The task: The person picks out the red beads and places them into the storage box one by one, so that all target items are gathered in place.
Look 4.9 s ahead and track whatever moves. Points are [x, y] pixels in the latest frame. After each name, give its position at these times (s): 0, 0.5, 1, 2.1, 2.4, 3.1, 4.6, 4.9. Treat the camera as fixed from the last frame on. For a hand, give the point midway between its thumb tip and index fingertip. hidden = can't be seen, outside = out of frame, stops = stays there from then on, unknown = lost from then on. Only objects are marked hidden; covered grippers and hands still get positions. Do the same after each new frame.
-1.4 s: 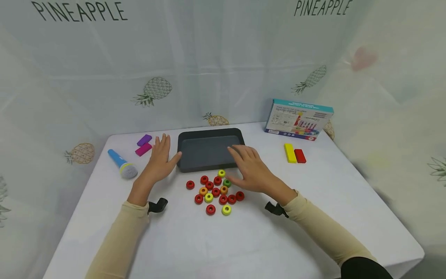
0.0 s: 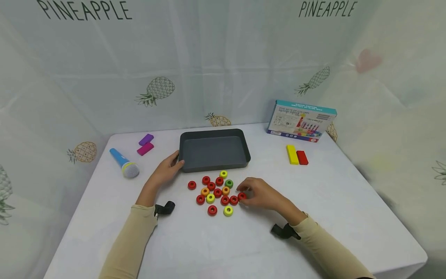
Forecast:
red bead: [242, 197] [242, 197] [240, 187] [232, 169] [230, 164] [229, 157] stops
right hand: [239, 199] [240, 201] [238, 190] [231, 173] [230, 167] [228, 159] stops

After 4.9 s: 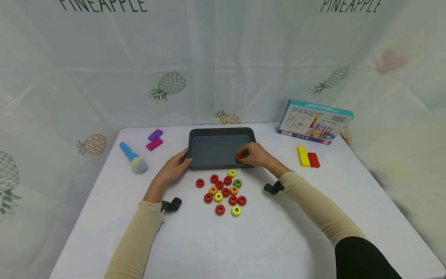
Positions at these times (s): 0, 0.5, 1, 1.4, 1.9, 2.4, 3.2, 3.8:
right hand: [240, 159] [240, 159] [240, 158] [240, 158] [241, 162] [242, 176] [243, 196] [243, 206]

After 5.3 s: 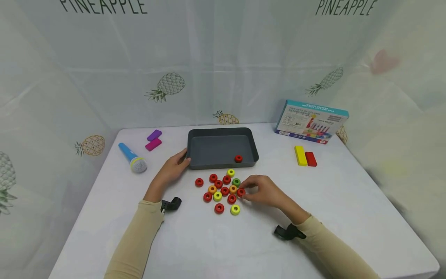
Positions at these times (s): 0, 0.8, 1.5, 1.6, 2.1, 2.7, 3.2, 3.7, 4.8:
red bead: [240, 192] [236, 173] [229, 162] stops
right hand: [242, 195] [237, 176] [230, 164] [229, 163] [229, 159] [228, 158] [228, 159] [228, 159] [233, 162]

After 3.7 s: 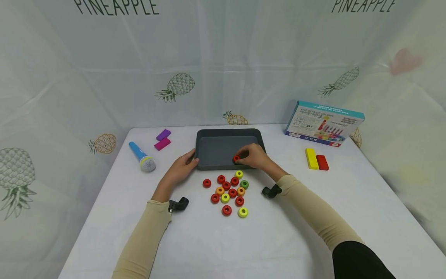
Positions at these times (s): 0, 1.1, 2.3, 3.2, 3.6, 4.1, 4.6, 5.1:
red bead: [239, 201] [239, 201] [239, 201] [239, 201] [239, 202] [240, 201] [240, 195] [239, 189]
right hand: [237, 160] [242, 164] [240, 199] [239, 206] [239, 205] [240, 204] [239, 198] [241, 192]

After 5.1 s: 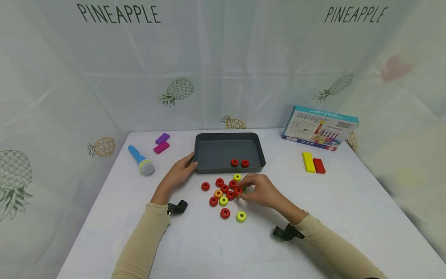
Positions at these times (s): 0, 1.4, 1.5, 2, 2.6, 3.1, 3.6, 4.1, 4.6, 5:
red bead: [238, 191] [237, 170] [237, 168] [239, 159] stops
right hand: [239, 194] [238, 172] [238, 171] [240, 162] [241, 156] stops

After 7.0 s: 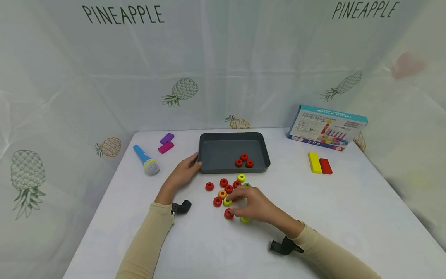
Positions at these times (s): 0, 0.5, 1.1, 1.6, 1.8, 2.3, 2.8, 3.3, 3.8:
red bead: [229, 214] [229, 214] [229, 214] [228, 214] [228, 214] [227, 212] [227, 206] [229, 194] [229, 187]
right hand: [229, 209] [230, 217] [228, 219] [228, 218] [228, 218] [227, 217] [227, 210] [229, 198] [230, 189]

